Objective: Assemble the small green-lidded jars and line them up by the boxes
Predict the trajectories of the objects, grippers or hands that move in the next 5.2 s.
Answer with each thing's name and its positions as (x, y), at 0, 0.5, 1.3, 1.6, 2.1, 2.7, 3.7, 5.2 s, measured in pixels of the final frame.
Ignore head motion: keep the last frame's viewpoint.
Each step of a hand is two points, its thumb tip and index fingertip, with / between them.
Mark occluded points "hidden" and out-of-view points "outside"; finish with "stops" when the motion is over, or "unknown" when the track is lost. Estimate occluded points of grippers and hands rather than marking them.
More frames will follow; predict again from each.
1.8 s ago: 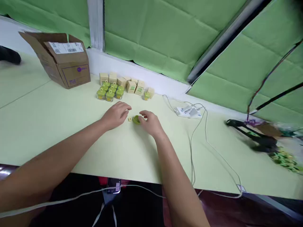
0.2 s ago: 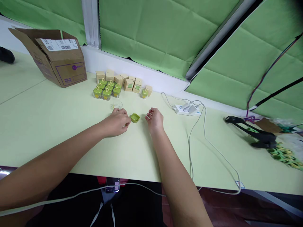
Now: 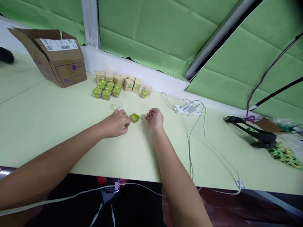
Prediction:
green square lid: (134, 118) (134, 118) (134, 118) (133, 118) (130, 117) (127, 116) stops
small yellow loop handle: hidden (132, 119) (135, 112) (134, 113) (132, 116) (128, 116) hidden hidden
left hand: (126, 127)/(125, 130) (130, 121)/(131, 120) (131, 117)/(133, 111) (130, 118)/(133, 112) (131, 123)/(133, 112) (128, 118)/(134, 111) (128, 118)/(134, 109) (128, 120)/(134, 114)
right hand: (152, 109)/(152, 110) (141, 106)/(143, 111) (137, 111)/(137, 113) (134, 116)/(133, 117) (134, 117)/(131, 119) (131, 114)/(127, 116) (132, 114)/(127, 115) (131, 118)/(126, 121)

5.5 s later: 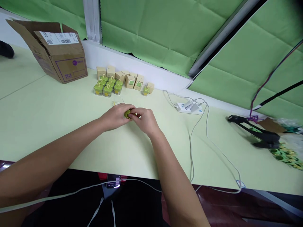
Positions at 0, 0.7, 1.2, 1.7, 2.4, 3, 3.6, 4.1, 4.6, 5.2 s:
green square lid: (127, 113) (129, 112) (130, 112) (130, 112) (131, 113) (131, 114) (131, 112) (131, 114) (136, 110) (134, 109)
left hand: (130, 118)/(135, 113) (131, 117)/(135, 110) (133, 117)/(137, 109) (133, 116)/(139, 109) (134, 117)/(139, 109) (134, 117)/(139, 110) (133, 117)/(139, 110) (132, 117)/(139, 111) (129, 110)/(133, 106) (128, 113)/(133, 106)
right hand: (131, 116)/(128, 117) (131, 112)/(135, 109) (129, 112)/(131, 111) (129, 111)/(130, 110) (129, 111)/(131, 110) (131, 113)/(130, 110) (130, 113)/(130, 110) (128, 112)/(130, 110) (133, 107)/(134, 107) (132, 108)/(133, 109)

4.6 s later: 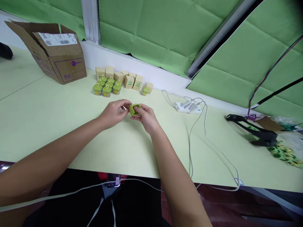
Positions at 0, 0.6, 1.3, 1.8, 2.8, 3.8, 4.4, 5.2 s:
green square lid: (134, 110) (133, 109) (133, 108) (132, 102) (135, 105) stops
pale pink insert: hidden hidden hidden hidden (122, 109) (125, 100) (128, 101) (130, 103)
left hand: (128, 110)/(132, 106) (127, 113)/(132, 107) (134, 114)/(134, 103) (133, 107)/(130, 105) (121, 112)/(126, 107) (128, 107)/(126, 96) (130, 102)/(128, 96) (132, 105)/(129, 98)
right hand: (132, 107)/(133, 108) (131, 108)/(132, 109) (133, 105)/(133, 109) (135, 103)/(135, 105) (139, 103)/(138, 106) stops

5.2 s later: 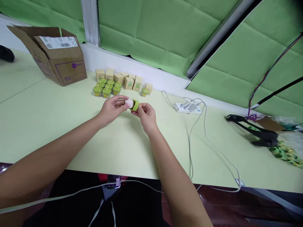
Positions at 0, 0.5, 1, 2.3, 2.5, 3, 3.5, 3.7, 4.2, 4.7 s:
left hand: (132, 106)/(129, 99) (133, 108)/(130, 101) (133, 108)/(131, 102) (133, 107)/(131, 97) (131, 106)/(131, 98) (130, 103)/(132, 98) (124, 99)/(125, 92) (127, 102)/(127, 95) (134, 110)/(132, 101) (134, 114)/(134, 101)
right hand: (137, 103)/(138, 106) (136, 103)/(138, 106) (135, 104)/(136, 103) (133, 106)/(133, 100) (134, 105)/(134, 101) (132, 106)/(134, 99) (131, 108)/(129, 102) (134, 106)/(133, 100) (134, 106)/(135, 106) (136, 102)/(134, 106)

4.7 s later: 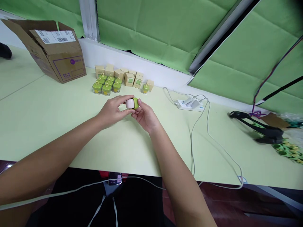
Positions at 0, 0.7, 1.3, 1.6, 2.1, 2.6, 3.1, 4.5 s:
green square lid: (136, 103) (141, 103) (142, 103) (142, 103) (141, 103) (134, 104) (133, 105) (131, 109)
pale pink insert: (130, 103) (136, 103) (138, 103) (137, 104) (137, 104) (130, 106) (130, 108) hidden
clear plastic jar body: hidden (118, 102) (125, 107) (126, 106) (126, 107) (128, 110) stops
left hand: (135, 111)/(135, 97) (123, 107)/(122, 98) (115, 106)/(113, 110) (118, 107)/(116, 111) (128, 115)/(128, 103) (131, 116)/(130, 106) (133, 114)/(132, 105) (131, 113)/(132, 106)
right hand: (137, 98)/(135, 103) (143, 97)/(144, 103) (144, 97)/(145, 103) (144, 98)/(145, 104) (144, 98)/(144, 104) (139, 100)/(137, 102) (137, 101)/(135, 103) (134, 104)/(132, 106)

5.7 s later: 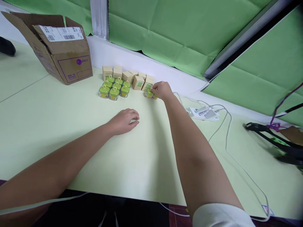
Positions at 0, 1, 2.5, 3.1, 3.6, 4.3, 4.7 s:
green lid with loop and pink insert: (114, 92) hidden (137, 115) (136, 115) (139, 113) (143, 109) (142, 109)
clear plastic jar body: (114, 97) hidden (132, 117) (131, 117) (131, 113) (130, 113) hidden
left hand: (139, 122)/(139, 122) (123, 104)/(122, 96) (136, 122)/(141, 117) (139, 122)/(139, 112) (136, 118)/(135, 107) (142, 115)/(139, 106) (138, 116)/(144, 105)
right hand: (154, 90)/(152, 90) (154, 107)/(151, 107) (137, 115)/(138, 112) (140, 113)/(138, 114) unknown

